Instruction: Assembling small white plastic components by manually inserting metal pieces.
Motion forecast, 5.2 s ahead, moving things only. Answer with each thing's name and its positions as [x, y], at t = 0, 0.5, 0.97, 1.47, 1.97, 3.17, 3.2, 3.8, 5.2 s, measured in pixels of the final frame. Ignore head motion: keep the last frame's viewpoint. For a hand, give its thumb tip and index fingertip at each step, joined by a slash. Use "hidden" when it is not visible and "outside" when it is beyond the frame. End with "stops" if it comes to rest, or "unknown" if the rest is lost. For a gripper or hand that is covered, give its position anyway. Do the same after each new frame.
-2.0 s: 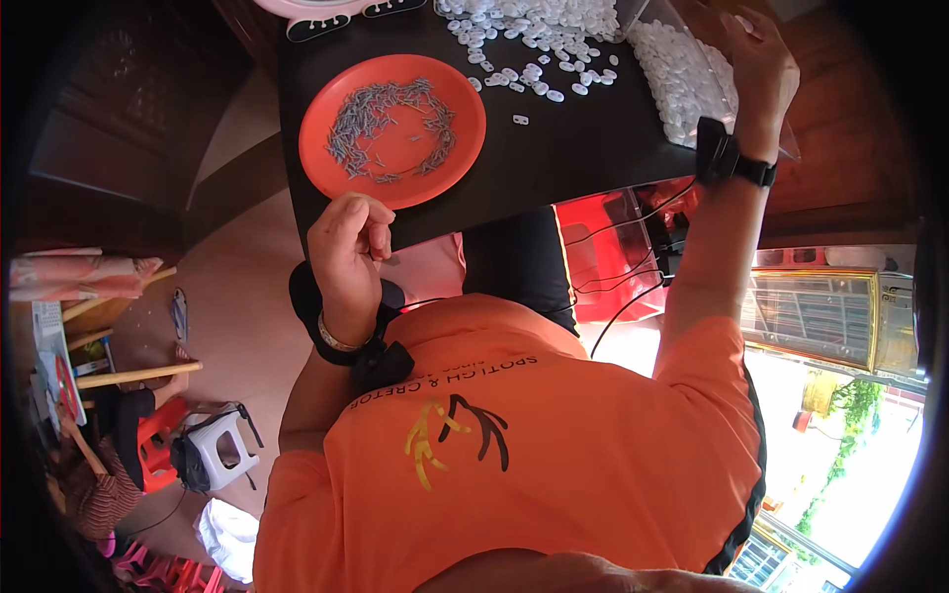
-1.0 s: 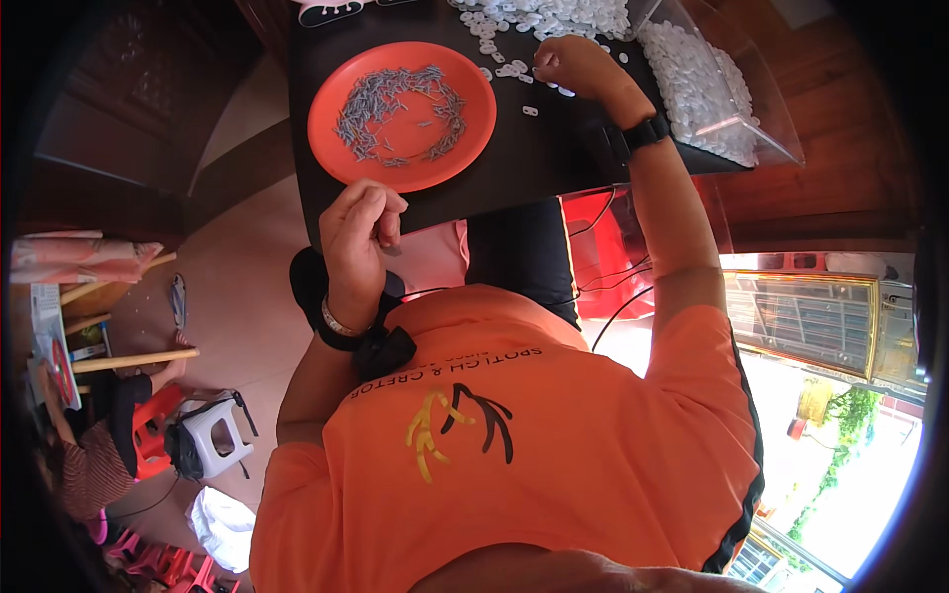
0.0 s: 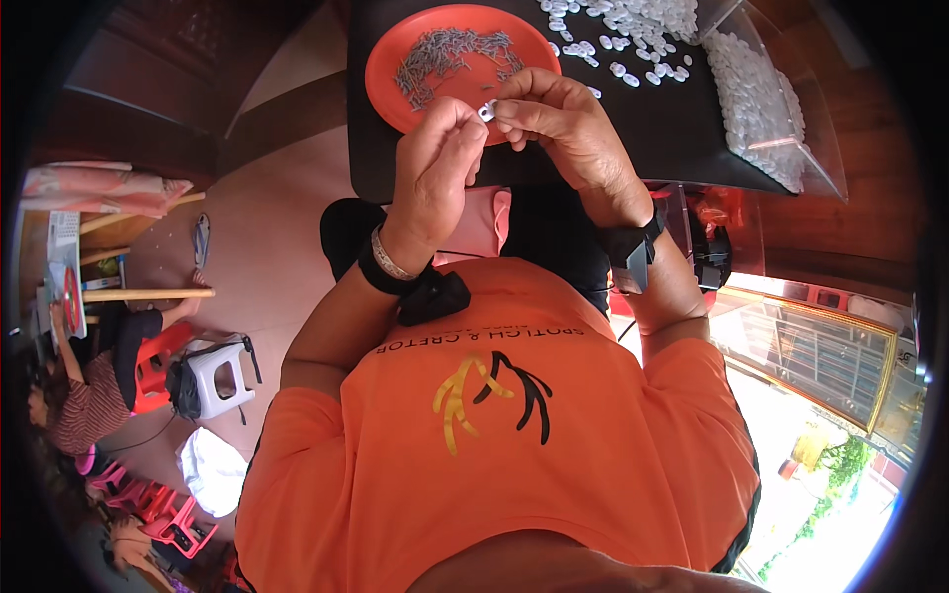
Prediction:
white two-hole plastic base: [486, 111] [473, 130] [464, 144] [427, 135] [437, 138] [446, 140] [446, 140] [450, 149] [429, 143]
small metal pin: hidden hidden hidden hidden hidden [439, 120] [439, 120] [445, 144] [433, 134]
left hand: [480, 122]/[485, 134] [467, 134]/[469, 143] [463, 146]/[467, 163] [420, 136]/[433, 150] [433, 140]/[440, 153] [444, 141]/[454, 158] [444, 142]/[454, 158] [448, 148]/[454, 166] [426, 143]/[431, 159]
right hand: [503, 109]/[499, 111] [490, 133]/[486, 124] [482, 151]/[483, 146] [478, 71]/[471, 61] [457, 70]/[454, 66] [448, 119]/[455, 135] [448, 120]/[456, 136] [444, 135]/[457, 143] [610, 55]/[609, 42]

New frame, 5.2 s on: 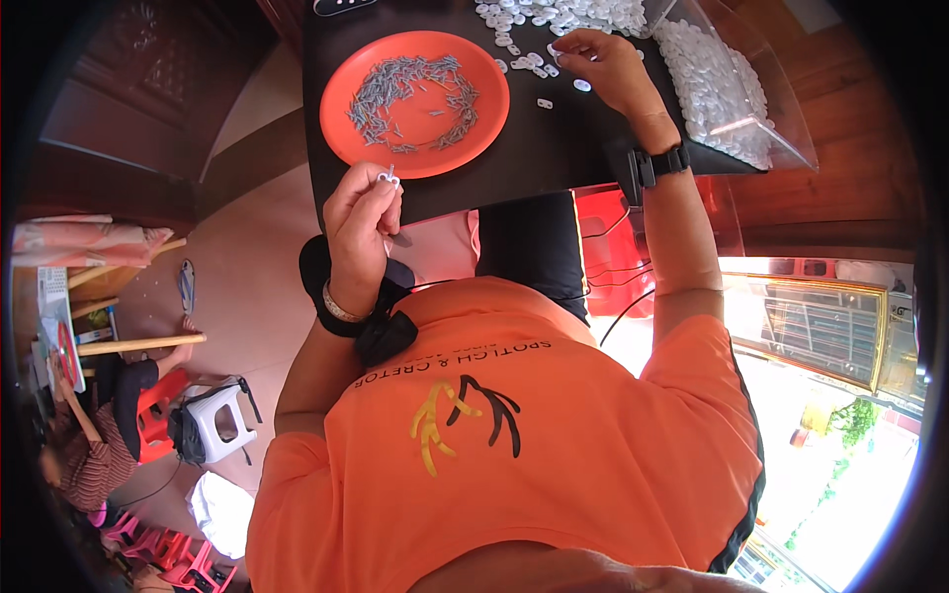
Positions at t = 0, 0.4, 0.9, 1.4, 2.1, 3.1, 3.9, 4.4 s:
white two-hole plastic base: [389, 178] [408, 172] [404, 165] [407, 172] [419, 185] [428, 191] stops
white oval plastic cap: [553, 50] [500, 82] [430, 137] [431, 146] [432, 165] [441, 171] [446, 180] [445, 179]
small metal pin: [391, 169] [412, 163] [407, 155] [411, 161] [424, 176] [434, 182] stops
left hand: [386, 179]/[393, 193] [402, 171]/[414, 186] [396, 167]/[412, 179] [402, 173]/[415, 188] [411, 185]/[413, 206] [420, 197]/[421, 214] stops
right hand: [562, 63]/[559, 49] [511, 77]/[496, 69] [436, 128]/[419, 120] [439, 136]/[414, 133] [436, 159]/[416, 160] [439, 163]/[426, 166] [443, 171]/[430, 175] [444, 172]/[431, 175]

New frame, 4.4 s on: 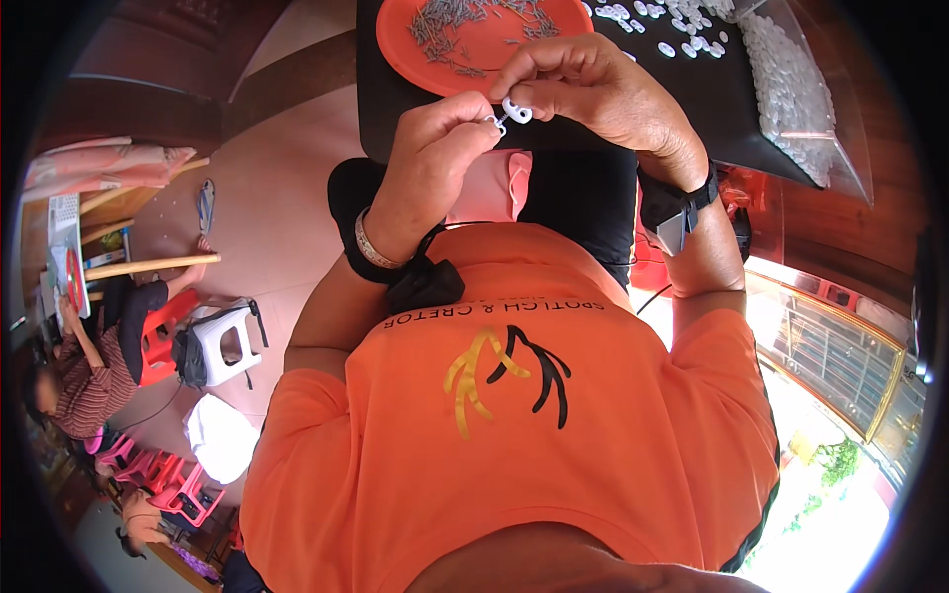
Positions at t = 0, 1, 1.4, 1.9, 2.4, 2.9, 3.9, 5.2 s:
white two-hole plastic base: [497, 126] [505, 124] [503, 128] [507, 121] [502, 93] [500, 100] [480, 112] [488, 119]
white oval plastic cap: [516, 110] [521, 109] [523, 113] [515, 115] [503, 79] [500, 86] [482, 104] [491, 105]
left hand: [488, 131]/[476, 149] [496, 130]/[489, 147] [492, 131]/[485, 151] [497, 125]/[494, 144] [488, 90]/[498, 114] [479, 87]/[493, 110] [460, 104]/[467, 121] [471, 100]/[480, 117]
right hand: [517, 102]/[501, 103] [521, 99]/[503, 100] [524, 104]/[505, 102] [514, 101]/[501, 95] [506, 120]/[498, 73] [498, 121]/[493, 79] [489, 127]/[476, 89] [477, 134]/[485, 90]

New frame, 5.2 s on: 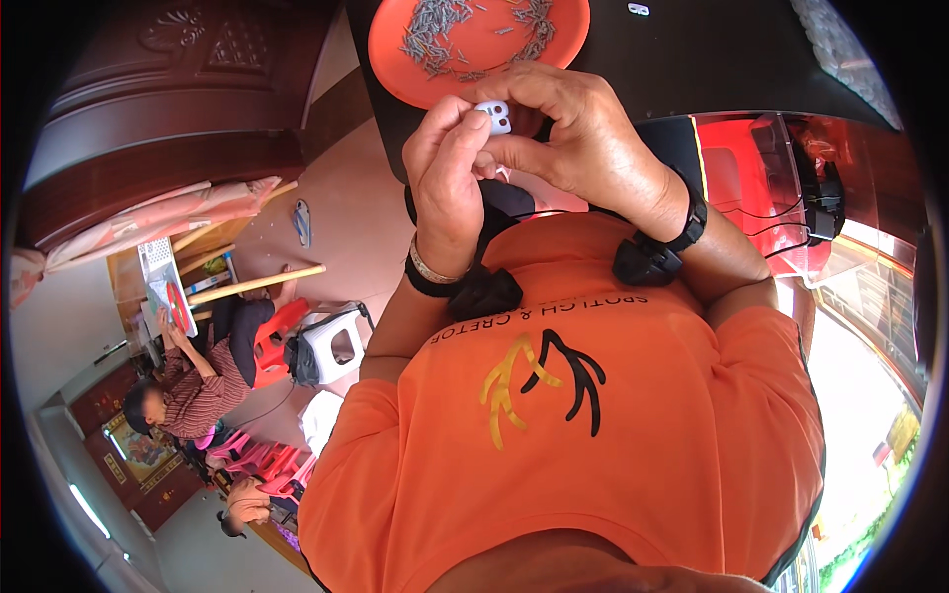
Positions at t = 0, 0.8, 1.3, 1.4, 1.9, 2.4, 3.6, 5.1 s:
left hand: [469, 112]/[489, 124] [468, 120]/[478, 146] [458, 117]/[474, 133] [457, 116]/[475, 129] [467, 117]/[482, 131] [472, 116]/[488, 136] [475, 118]/[484, 142] [479, 112]/[487, 145]
right hand: [486, 144]/[478, 98] [489, 153]/[483, 112] [485, 153]/[467, 115] [485, 149]/[468, 113] [490, 141]/[472, 111] [488, 154]/[486, 111] [489, 146]/[492, 127] [494, 136]/[496, 120]

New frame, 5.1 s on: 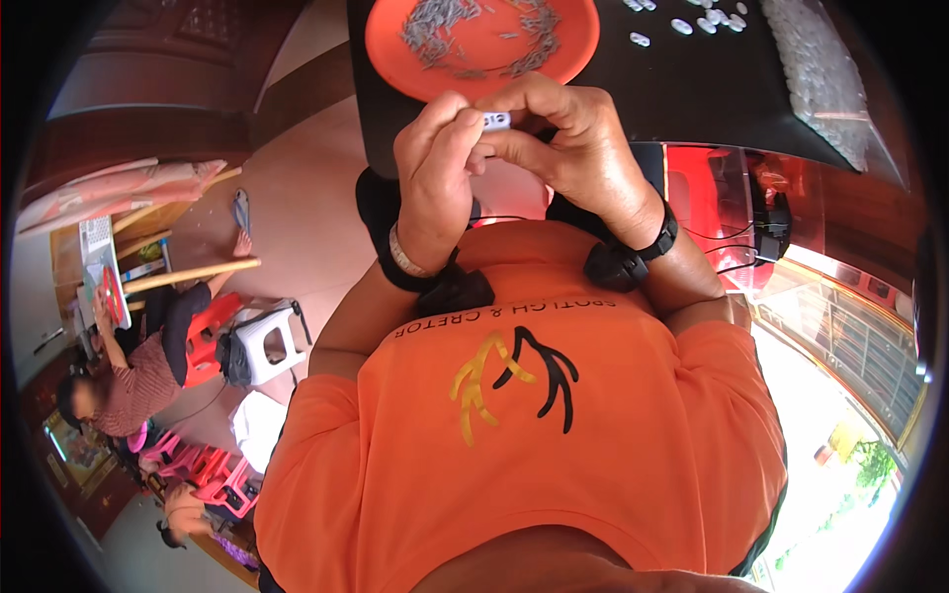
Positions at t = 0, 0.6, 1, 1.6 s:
white two-hole plastic base: [639, 39] [639, 39] [635, 39] [503, 113]
left hand: [469, 113]/[470, 148] [471, 120]/[476, 145] [475, 120]/[480, 146] [497, 116]/[505, 132]

